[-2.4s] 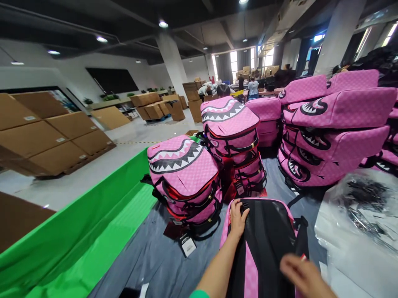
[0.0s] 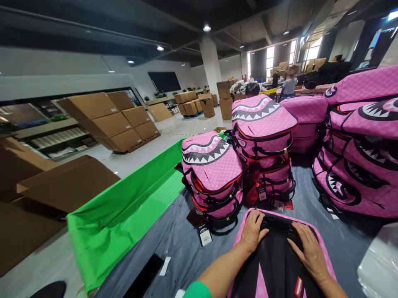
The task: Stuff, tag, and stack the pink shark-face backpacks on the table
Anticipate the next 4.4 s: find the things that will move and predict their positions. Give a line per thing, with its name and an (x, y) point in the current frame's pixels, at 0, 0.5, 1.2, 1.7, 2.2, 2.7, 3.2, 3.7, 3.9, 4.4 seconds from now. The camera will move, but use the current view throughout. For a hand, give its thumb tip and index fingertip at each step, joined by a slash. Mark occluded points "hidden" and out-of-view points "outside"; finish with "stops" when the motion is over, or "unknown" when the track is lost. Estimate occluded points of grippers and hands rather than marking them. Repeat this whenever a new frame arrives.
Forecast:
pink shark-face backpack: (280, 265) (281, 278) (276, 264) (275, 267) (280, 276) outside (282, 292) (284, 296) outside (284, 296)
left hand: (266, 231)/(265, 215) (266, 241)/(265, 229) (293, 268)/(287, 237) (288, 265)/(286, 237) (289, 261)/(288, 238) (287, 247)/(284, 230) outside outside/(277, 283) outside/(273, 280) outside/(275, 272)
right hand: (290, 238)/(290, 223) (286, 245)/(286, 237) (276, 223)/(272, 223) (261, 217)/(256, 210) (292, 224)/(295, 222) outside outside/(275, 279) outside outside (287, 263)/(290, 242)

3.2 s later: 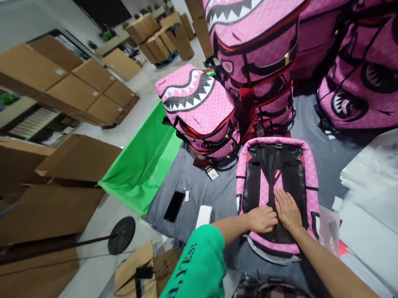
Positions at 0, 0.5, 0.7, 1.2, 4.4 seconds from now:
pink shark-face backpack: (277, 195) (279, 195) (279, 200) (278, 196) (162, 196)
left hand: (276, 231)/(275, 226) (271, 204)/(273, 190) (272, 209)/(270, 189) (280, 208)/(271, 184) (146, 196)/(150, 191)
right hand: (277, 202)/(272, 188) (271, 237)/(265, 235) (272, 236)/(262, 232) (282, 177)/(286, 163) unknown

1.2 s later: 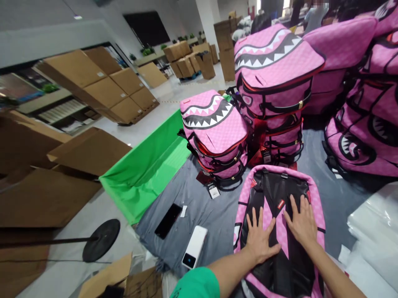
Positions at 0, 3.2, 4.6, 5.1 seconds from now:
pink shark-face backpack: (280, 232) (161, 208) (201, 201) (201, 201)
pink shark-face backpack: (214, 126) hidden (289, 238) (291, 250)
left hand: (280, 247)/(274, 217) (145, 205)/(150, 200) (276, 252)/(276, 243) unknown

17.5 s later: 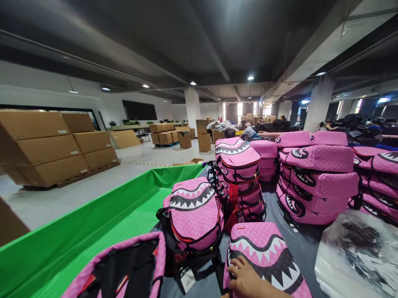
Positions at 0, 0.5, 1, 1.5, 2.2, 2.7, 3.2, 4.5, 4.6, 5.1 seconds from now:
pink shark-face backpack: (264, 265) (265, 268) (266, 295) outside outside outside outside outside outside outside
right hand: (227, 291)/(229, 286) (224, 276)/(226, 276) outside outside outside outside/(350, 290) outside outside outside outside

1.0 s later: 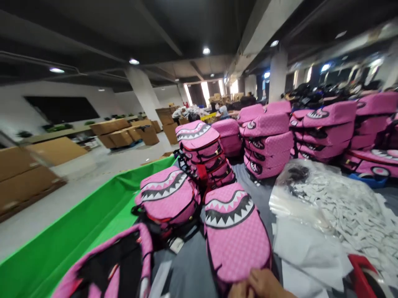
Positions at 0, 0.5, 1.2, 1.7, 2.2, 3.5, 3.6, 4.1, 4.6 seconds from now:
pink shark-face backpack: (236, 232) (238, 237) (235, 244) (241, 245) (239, 246) (218, 235) (222, 236) stops
left hand: (251, 278)/(249, 276) (242, 270)/outside outside (261, 201)/(253, 215) (242, 187)/(239, 203) (205, 200)/(204, 197) (207, 201)/(205, 195) (202, 214)/(202, 198) outside/(286, 295)
right hand: (243, 282)/(244, 279) (275, 261)/(273, 266) outside/(265, 283) (265, 201)/(260, 201) (235, 252)/(245, 257) (265, 228)/(259, 223) (276, 245)/(269, 237) (304, 265)/(303, 269) (297, 278)/(301, 288)

